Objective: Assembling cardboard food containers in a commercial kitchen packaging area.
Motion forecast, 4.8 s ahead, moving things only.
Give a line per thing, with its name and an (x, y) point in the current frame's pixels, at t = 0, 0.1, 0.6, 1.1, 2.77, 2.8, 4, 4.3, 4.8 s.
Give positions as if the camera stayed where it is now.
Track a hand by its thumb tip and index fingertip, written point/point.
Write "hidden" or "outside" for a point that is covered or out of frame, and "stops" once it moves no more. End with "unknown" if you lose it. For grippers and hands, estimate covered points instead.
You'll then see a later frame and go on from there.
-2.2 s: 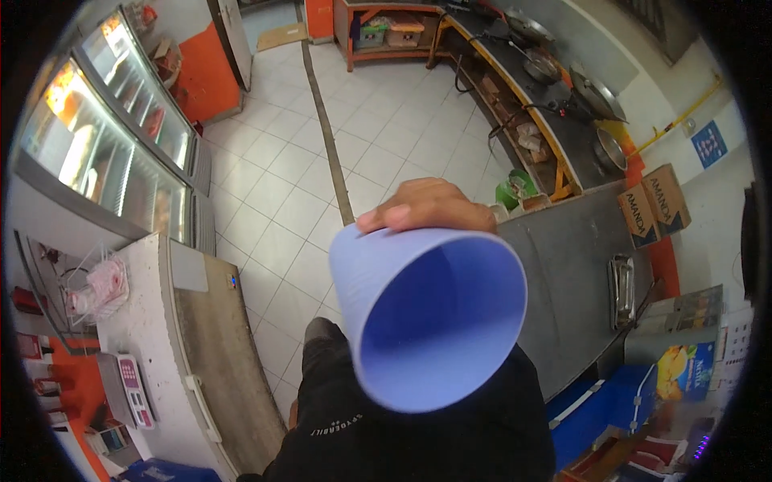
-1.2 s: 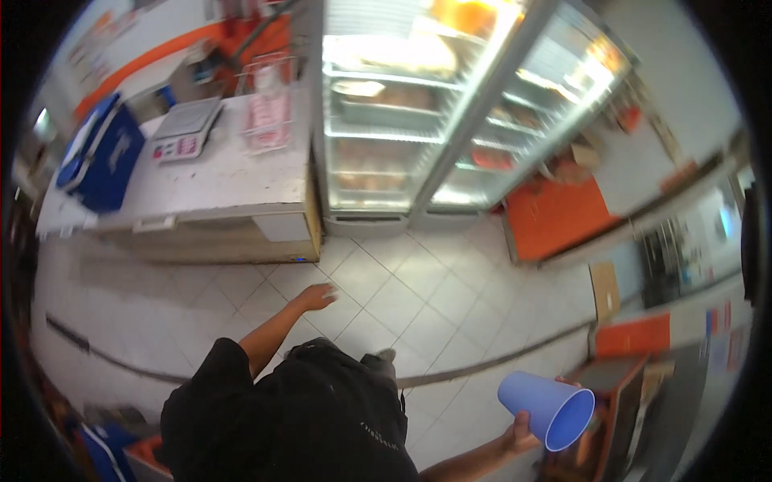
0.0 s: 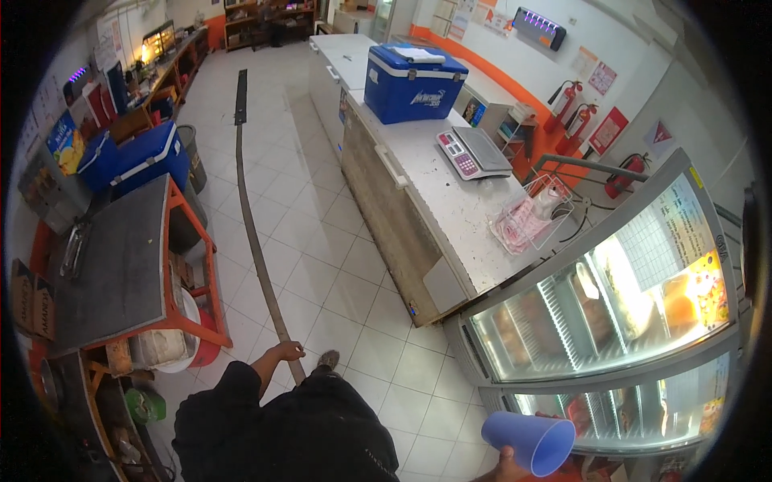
lavender plastic cup: (528, 440) (531, 436) (529, 402) (527, 381) (514, 344) (511, 342) (461, 374) (505, 440) outside
left hand: (306, 356)/(302, 351) (309, 353)/(304, 348) (305, 345)/(300, 341) (299, 350)/(295, 349) (301, 353)/(297, 351) (301, 354)/(297, 351) (298, 354)/(293, 351) (302, 359)/(297, 356) (324, 378)/(319, 372)
right hand: (501, 445)/(558, 423) (497, 445)/(555, 422) (490, 419)/(552, 391) (477, 408)/(544, 370) (447, 358)/(543, 287) (442, 356)/(537, 286) (450, 393)/(501, 353) outside/(539, 462) outside/(555, 447)

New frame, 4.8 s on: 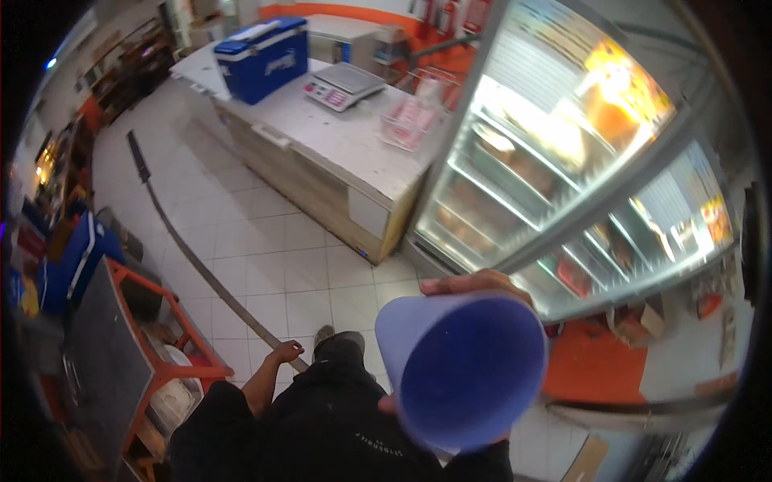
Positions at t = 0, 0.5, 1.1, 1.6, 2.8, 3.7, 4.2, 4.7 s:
lavender plastic cup: (461, 368) (533, 364) outside outside outside outside (630, 481) (664, 449)
left hand: (304, 351)/(300, 349) (348, 340)/(341, 336) (537, 319)/(533, 314) (515, 402)/(516, 397) (607, 441)/(605, 438) (630, 442)/(627, 439) (639, 433)/(637, 431) (646, 434)/(643, 434)
right hand: (395, 370)/(448, 294) (524, 361)/(537, 362) outside outside outside outside (632, 476)/outside (664, 446)/(663, 450)

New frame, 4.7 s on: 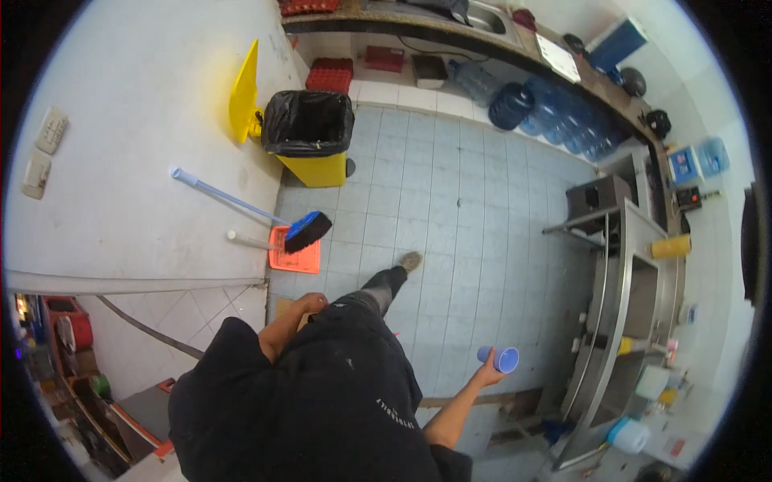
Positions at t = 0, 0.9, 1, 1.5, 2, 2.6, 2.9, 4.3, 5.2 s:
lavender plastic cup: (499, 358) (571, 266) (589, 243) (624, 173) (640, 178) (664, 194) (675, 212) (681, 216) (681, 216)
left hand: (328, 303)/(325, 303) (465, 199)/(456, 201) (473, 219)/(464, 223) (522, 188)/(517, 188) (552, 121)/(549, 123) (563, 133)/(559, 135) (591, 115)/(586, 117) (700, 148)/(699, 151) (679, 109)/(677, 113)
right hand: (491, 348)/(505, 358) (560, 263)/(570, 268) (578, 244)/(588, 248) (613, 174)/(620, 179) (631, 178)/(635, 189) (661, 193)/(664, 206) (672, 210)/(675, 222) (631, 166)/(631, 165) (617, 151)/(615, 154)

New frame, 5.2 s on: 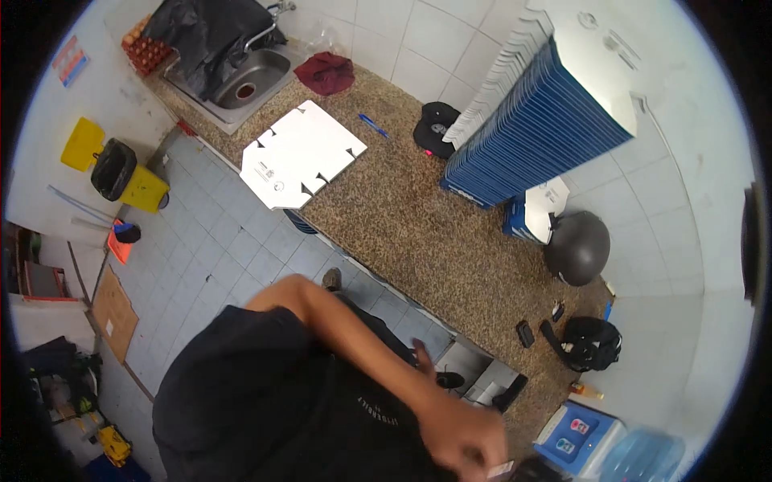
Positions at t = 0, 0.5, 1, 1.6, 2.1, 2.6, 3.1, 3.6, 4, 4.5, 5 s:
stack of flat white cardboard box blanks: (302, 154) (303, 158) (300, 162) (340, 200) (369, 203) (375, 204) (365, 203) stops
bunch of white box blanks with blue and orange print: hidden hidden hidden hidden hidden hidden (371, 200) (400, 228) (472, 273) (480, 281) (491, 277)
left hand: (468, 479)/(467, 468) (260, 181)/(251, 185) (264, 186)/(263, 184) (296, 180)/(295, 172) (327, 174)/(326, 170) (329, 168)/(324, 168) (324, 163)/(318, 166) (357, 162)/(363, 166) (442, 216)/(439, 211) (459, 239)/(454, 223) (463, 243)/(451, 222)
right hand: (421, 353)/(419, 353) (392, 236)/(387, 232) (347, 149)/(364, 138) (381, 236)/(394, 240) (398, 242)/(407, 249) (401, 232)/(410, 239) (385, 222)/(390, 226) (408, 274)/(406, 267) (479, 326)/(480, 325) (484, 320)/(485, 316) (490, 320)/(494, 314)

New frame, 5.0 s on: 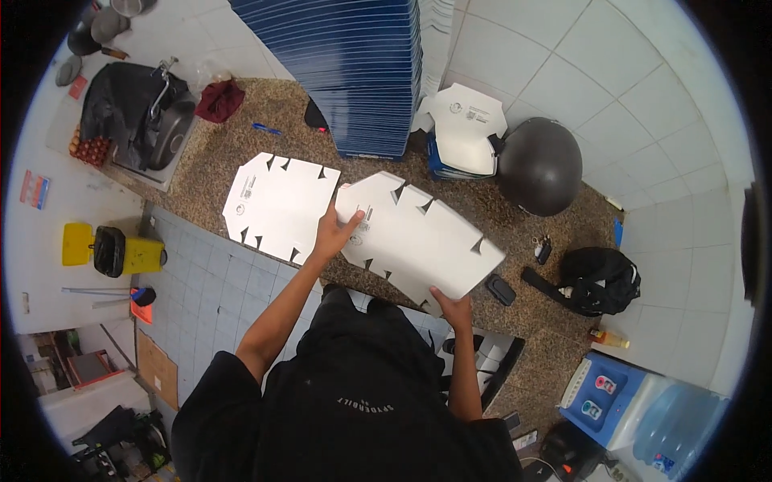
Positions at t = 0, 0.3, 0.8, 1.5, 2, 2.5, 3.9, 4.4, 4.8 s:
bunch of white box blanks with blue and orange print: (416, 239) (410, 256) (408, 263) (424, 228) (416, 232) (417, 249) (420, 263) (420, 266) (417, 256)
left hand: (361, 213)/(347, 195) (350, 220)/(347, 221) (349, 216)/(352, 224) (366, 196)/(368, 188) (363, 204)/(363, 197) (393, 220)/(399, 203) (425, 217)/(423, 202) (420, 207)/(416, 206) (411, 185)/(410, 207)
right hand: (435, 287)/(444, 278) (435, 295)/(443, 283) (434, 301)/(435, 293) (432, 288)/(446, 280) (424, 284)/(435, 278) (411, 281)/(419, 278) (406, 290)/(411, 288) (407, 290)/(411, 289) (410, 285)/(415, 282)

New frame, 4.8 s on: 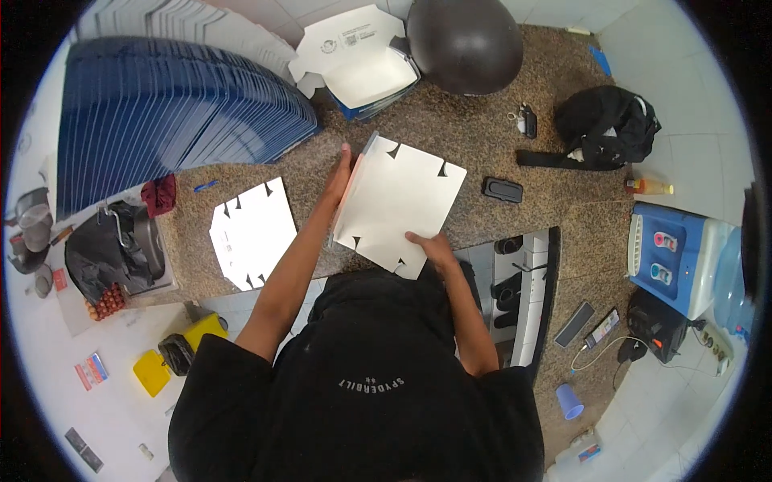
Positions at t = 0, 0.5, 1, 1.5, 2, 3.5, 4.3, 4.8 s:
bunch of white box blanks with blue and orange print: (397, 205) (400, 187) (387, 194) (368, 197) (366, 201) (366, 198) (389, 187) (389, 193)
left hand: (345, 147)/(363, 162) (351, 197)/(338, 186) (403, 195)/(386, 169) (405, 206)/(395, 181) (342, 210)/(337, 195) (419, 186)/(426, 158) (413, 218)/(411, 186) (411, 221)/(406, 187)
right hand: (408, 236)/(414, 227) (441, 188)/(448, 176) (424, 193)/(429, 174) (365, 218)/(377, 193) (360, 219)/(374, 194) (352, 211)/(364, 192) (443, 187)/(455, 168) (413, 179)/(447, 166)

